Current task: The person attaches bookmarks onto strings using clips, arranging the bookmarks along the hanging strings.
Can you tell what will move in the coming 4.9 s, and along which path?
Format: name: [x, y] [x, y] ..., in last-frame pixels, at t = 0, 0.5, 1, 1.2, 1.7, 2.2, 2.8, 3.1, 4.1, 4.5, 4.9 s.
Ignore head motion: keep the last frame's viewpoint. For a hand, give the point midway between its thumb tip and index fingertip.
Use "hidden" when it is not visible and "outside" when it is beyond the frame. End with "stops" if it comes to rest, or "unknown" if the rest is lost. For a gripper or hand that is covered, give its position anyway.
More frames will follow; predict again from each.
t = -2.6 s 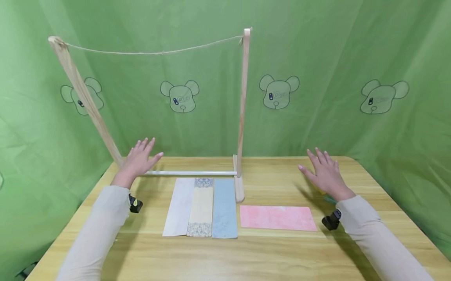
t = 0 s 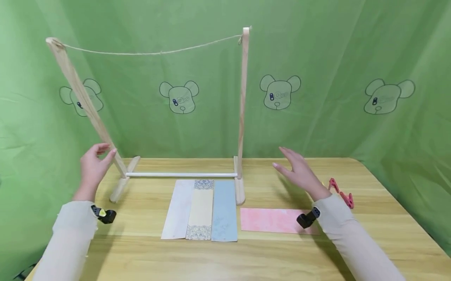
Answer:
wooden rack with string: [183, 175] [183, 175] [183, 175] [181, 175] [181, 174] [181, 174] [185, 175] [188, 174] [210, 175] [221, 175] [227, 175]
left hand: [126, 147] [115, 134] [110, 126] [114, 127] [114, 127] [116, 129] [119, 130] [123, 129] [147, 130] [160, 129] [168, 128]
right hand: [287, 155] [268, 139] [255, 127] [253, 126] [249, 126] [251, 127] [255, 128] [260, 128] [289, 127] [301, 127] [308, 127]

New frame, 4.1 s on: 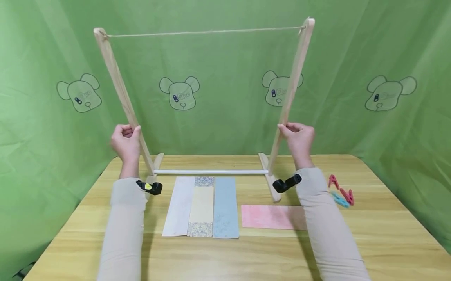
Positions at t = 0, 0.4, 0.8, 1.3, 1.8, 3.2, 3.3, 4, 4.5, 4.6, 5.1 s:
wooden rack with string: [211, 172] [222, 172] [228, 172] stops
left hand: [148, 127] [160, 126] [168, 125] [170, 126] [170, 126] [177, 187] [177, 191] [185, 211] [186, 213] [186, 214] [181, 211]
right hand: [291, 124] [303, 124] [310, 124] [313, 124] [312, 124] [358, 175] [359, 177] [358, 191] [354, 190] stops

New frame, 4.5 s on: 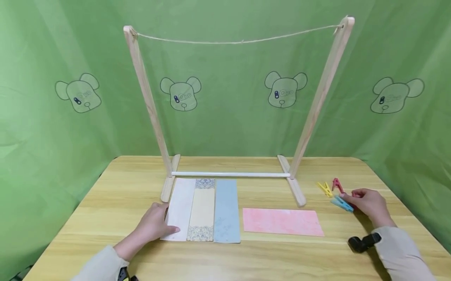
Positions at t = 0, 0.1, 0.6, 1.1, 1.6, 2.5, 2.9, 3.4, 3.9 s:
white bookmark: [180, 209] [179, 209] [176, 208] [175, 208] [176, 207] [175, 190] [188, 166] [196, 145] [193, 123]
red clothespin: [348, 201] [349, 201] [349, 201] [349, 201] [346, 197] [307, 164] [287, 146] [266, 113] [233, 75]
left hand: [186, 215] [186, 216] [182, 213] [180, 210] [179, 206] [175, 192] [186, 171] [193, 155] [191, 138]
right hand: [358, 193] [358, 194] [357, 194] [356, 195] [351, 188] [314, 157] [295, 141] [276, 106] [246, 70]

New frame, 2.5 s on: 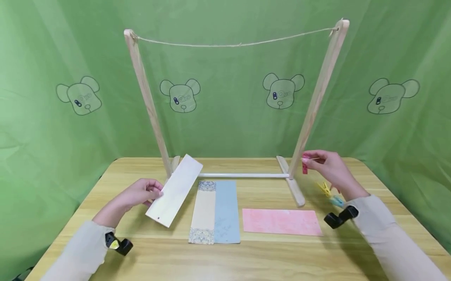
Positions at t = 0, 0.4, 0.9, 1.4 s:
white bookmark: [175, 190] [188, 167] [195, 146] [192, 124]
red clothespin: [305, 164] [285, 146] [264, 113] [232, 77]
left hand: [175, 193] [186, 172] [192, 155] [191, 139]
right hand: [312, 157] [294, 141] [274, 107] [244, 71]

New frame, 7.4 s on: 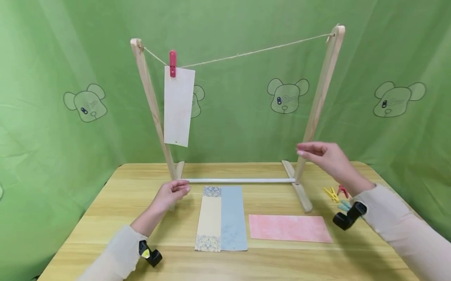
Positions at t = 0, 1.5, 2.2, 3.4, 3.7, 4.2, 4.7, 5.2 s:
cream bookmark with patterned ends: [210, 218] [210, 218] [211, 217] [201, 218] [199, 217] [196, 217] [197, 205] [207, 192]
blue clothespin: [345, 206] [345, 206] [347, 207] [347, 205] [348, 206] [347, 203] [325, 188] [293, 163]
left hand: [201, 185] [215, 204] [218, 206] [215, 211] [211, 210] [205, 204] [206, 192] [212, 181]
right hand: [308, 148] [355, 195] [349, 200] [349, 200] [352, 199] [349, 195] [332, 179] [301, 156]

